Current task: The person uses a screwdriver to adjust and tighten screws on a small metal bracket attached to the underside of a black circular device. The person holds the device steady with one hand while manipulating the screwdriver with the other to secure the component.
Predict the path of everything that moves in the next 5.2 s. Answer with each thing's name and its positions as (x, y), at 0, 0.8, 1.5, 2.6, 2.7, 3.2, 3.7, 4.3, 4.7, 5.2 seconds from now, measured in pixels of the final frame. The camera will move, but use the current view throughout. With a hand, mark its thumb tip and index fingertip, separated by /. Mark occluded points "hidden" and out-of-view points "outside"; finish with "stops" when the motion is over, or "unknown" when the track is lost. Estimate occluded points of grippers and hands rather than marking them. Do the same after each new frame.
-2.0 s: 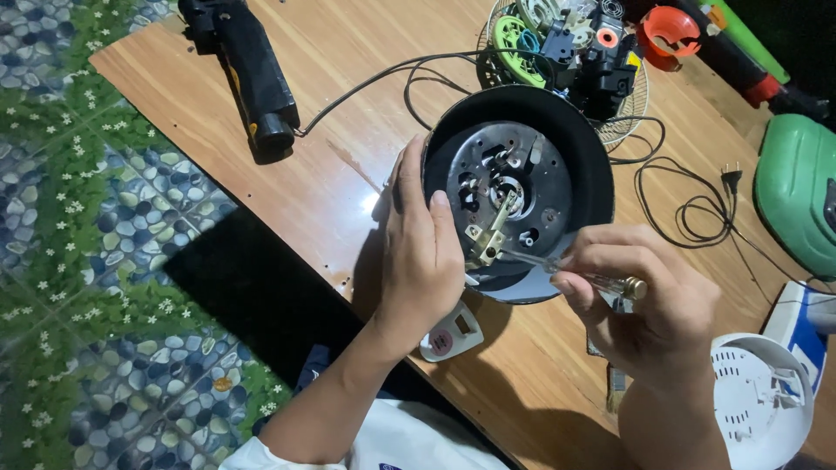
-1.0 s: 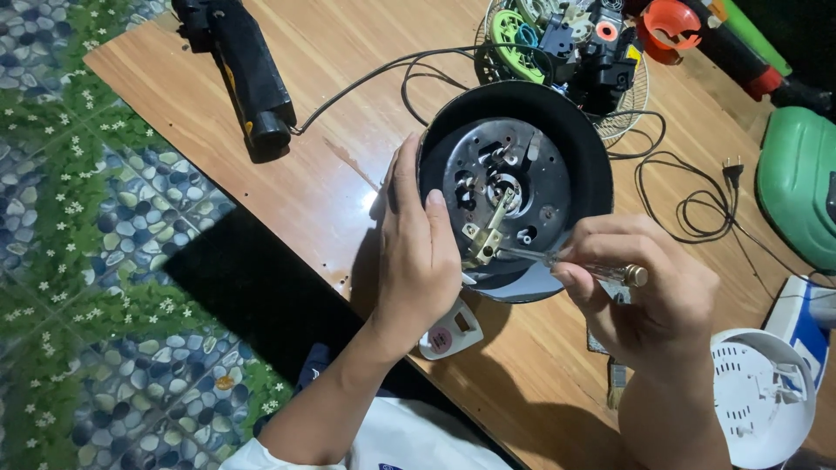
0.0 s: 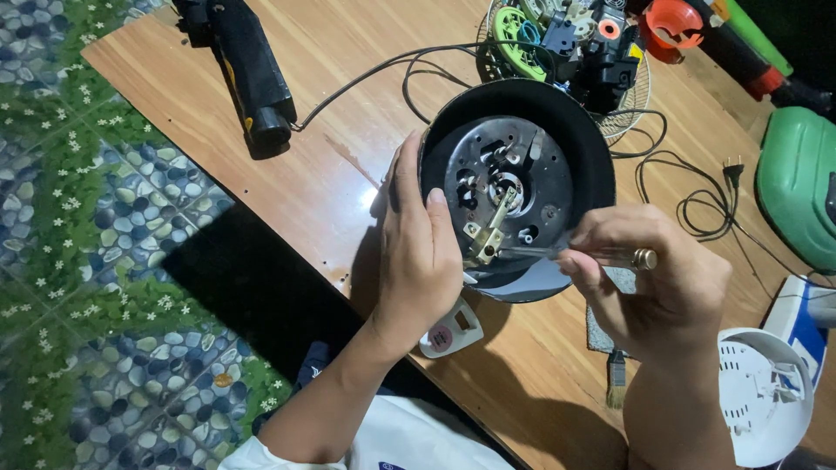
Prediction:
clear-handled screwdriver: (583, 255) (582, 287) (578, 285) (580, 276) (580, 275) (584, 272) (587, 274) (583, 269) (578, 268) (574, 269)
right hand: (563, 256)/(591, 252) (558, 293)/(601, 288) (550, 286)/(585, 287) (553, 276)/(595, 275) (556, 277)/(596, 274) (561, 269)/(599, 272) (565, 271)/(607, 274) (564, 266)/(592, 267) (561, 269)/(577, 266) (576, 276)/(571, 271)

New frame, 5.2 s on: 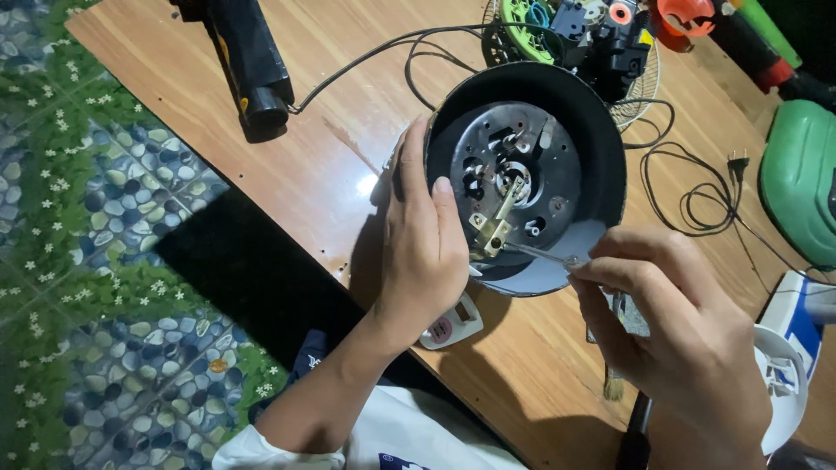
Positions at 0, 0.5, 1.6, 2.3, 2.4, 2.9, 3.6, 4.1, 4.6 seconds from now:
clear-handled screwdriver: (587, 266) (580, 268) (581, 263) (645, 285) (668, 271) hidden hidden hidden hidden
right hand: (588, 273)/(583, 268) (572, 281)/(579, 263) (576, 273)/(582, 261) (601, 291)/(645, 277) (678, 261)/(682, 266) (513, 246)/(520, 218) (513, 249)/(508, 233) (516, 251)/(511, 243) (515, 250)/(517, 242)

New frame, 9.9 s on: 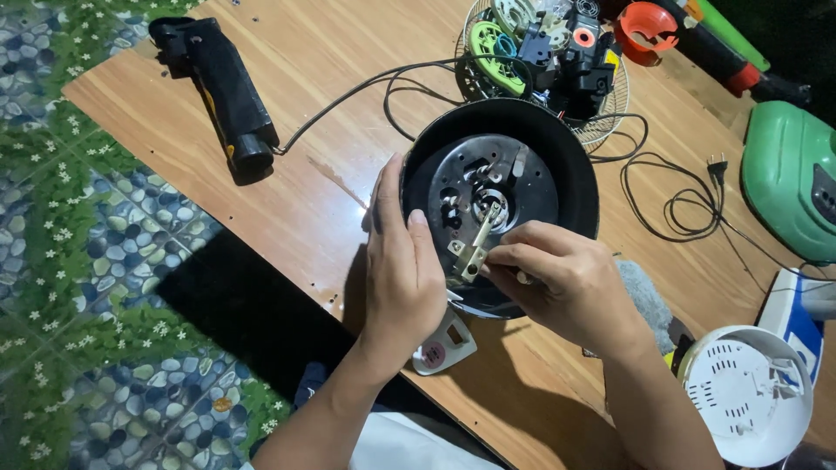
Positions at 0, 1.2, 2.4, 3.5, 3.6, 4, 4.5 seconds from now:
right hand: (488, 264)/(481, 261) (493, 264)/(482, 260) (490, 268)/(479, 260) (490, 267)/(484, 253) (489, 271)/(485, 253) (498, 269)/(507, 243) (731, 265)/(702, 243)

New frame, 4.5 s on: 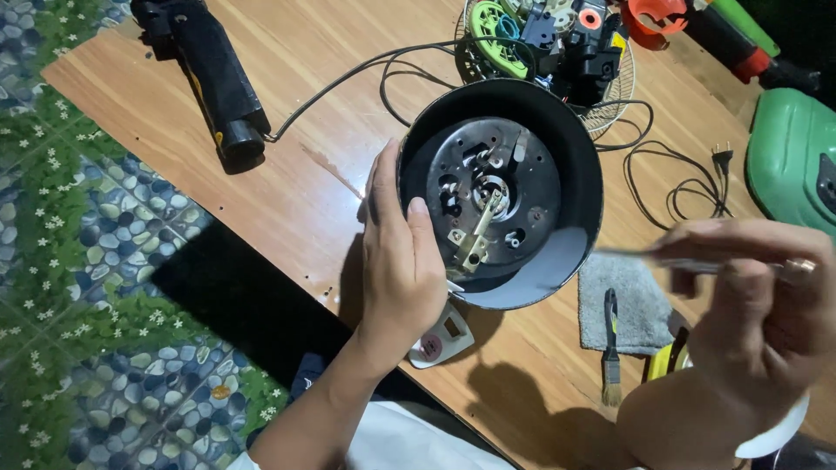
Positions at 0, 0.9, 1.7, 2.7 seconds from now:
clear-handled screwdriver: (705, 265) (566, 263) (567, 258) (561, 249)
right hand: (745, 264)/(714, 239) (551, 277)/(563, 251) (558, 271)/(571, 244) (549, 256)/(566, 233)

